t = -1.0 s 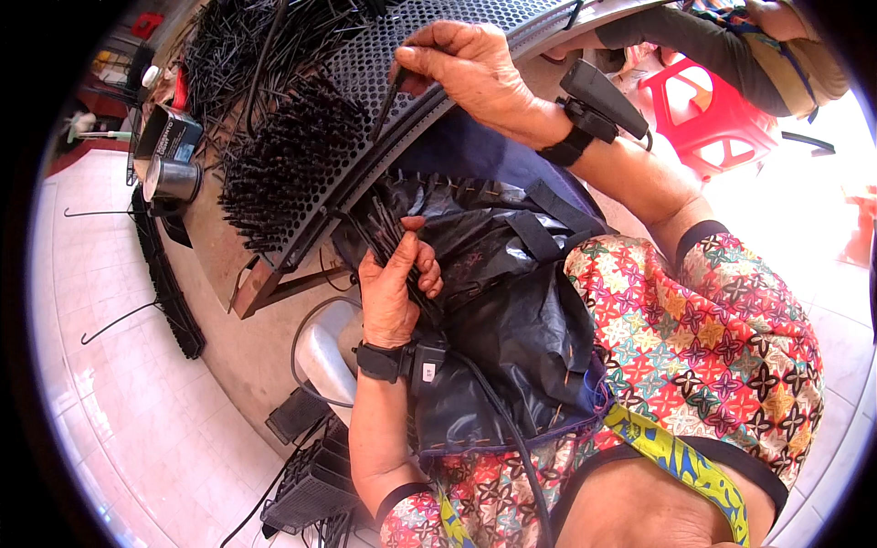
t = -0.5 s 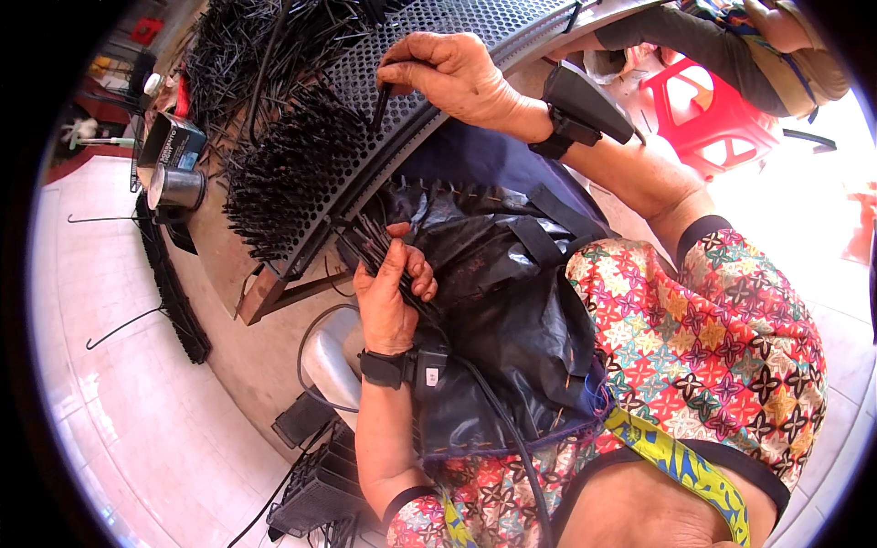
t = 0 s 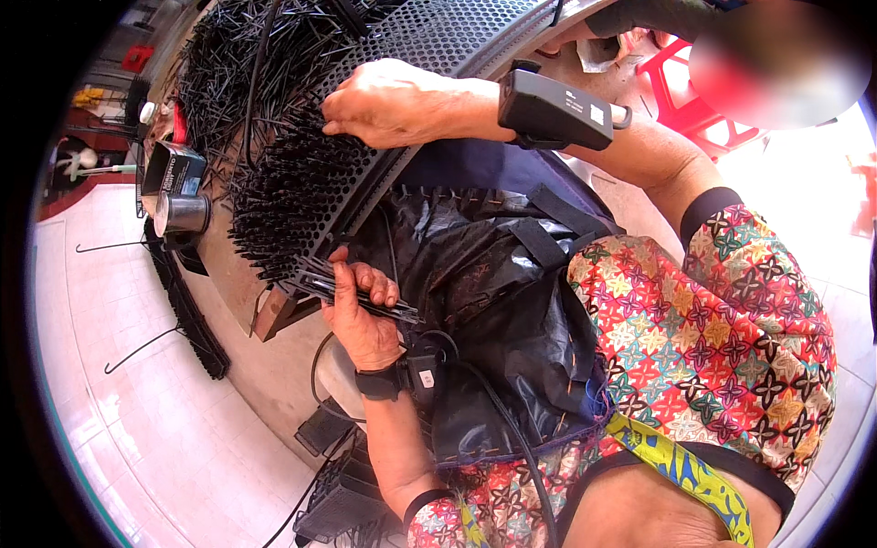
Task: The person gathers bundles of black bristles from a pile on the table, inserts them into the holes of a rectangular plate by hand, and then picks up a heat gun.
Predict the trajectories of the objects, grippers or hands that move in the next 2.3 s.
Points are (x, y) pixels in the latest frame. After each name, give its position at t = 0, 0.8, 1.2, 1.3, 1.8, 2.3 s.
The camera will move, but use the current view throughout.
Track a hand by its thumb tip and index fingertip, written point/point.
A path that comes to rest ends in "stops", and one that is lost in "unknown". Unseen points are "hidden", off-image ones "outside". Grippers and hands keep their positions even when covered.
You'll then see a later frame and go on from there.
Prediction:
perforated rectangular plate with black bristles: (404, 79) (386, 97) (434, 118) (442, 129) (486, 157) (499, 167)
bundle of black bristles: (349, 290) (283, 343) (241, 315) (238, 304) (233, 183) (222, 339)
left hand: (334, 267)/(344, 249) (253, 323)/(264, 314) (233, 287)/(240, 295) (236, 275)/(239, 285) (250, 177)/(247, 179) (227, 313)/(238, 324)
right hand: (330, 133)/(347, 119) (500, 7)/outside outside (597, 2)/outside (646, 13)/(643, 3) (667, 7)/outside

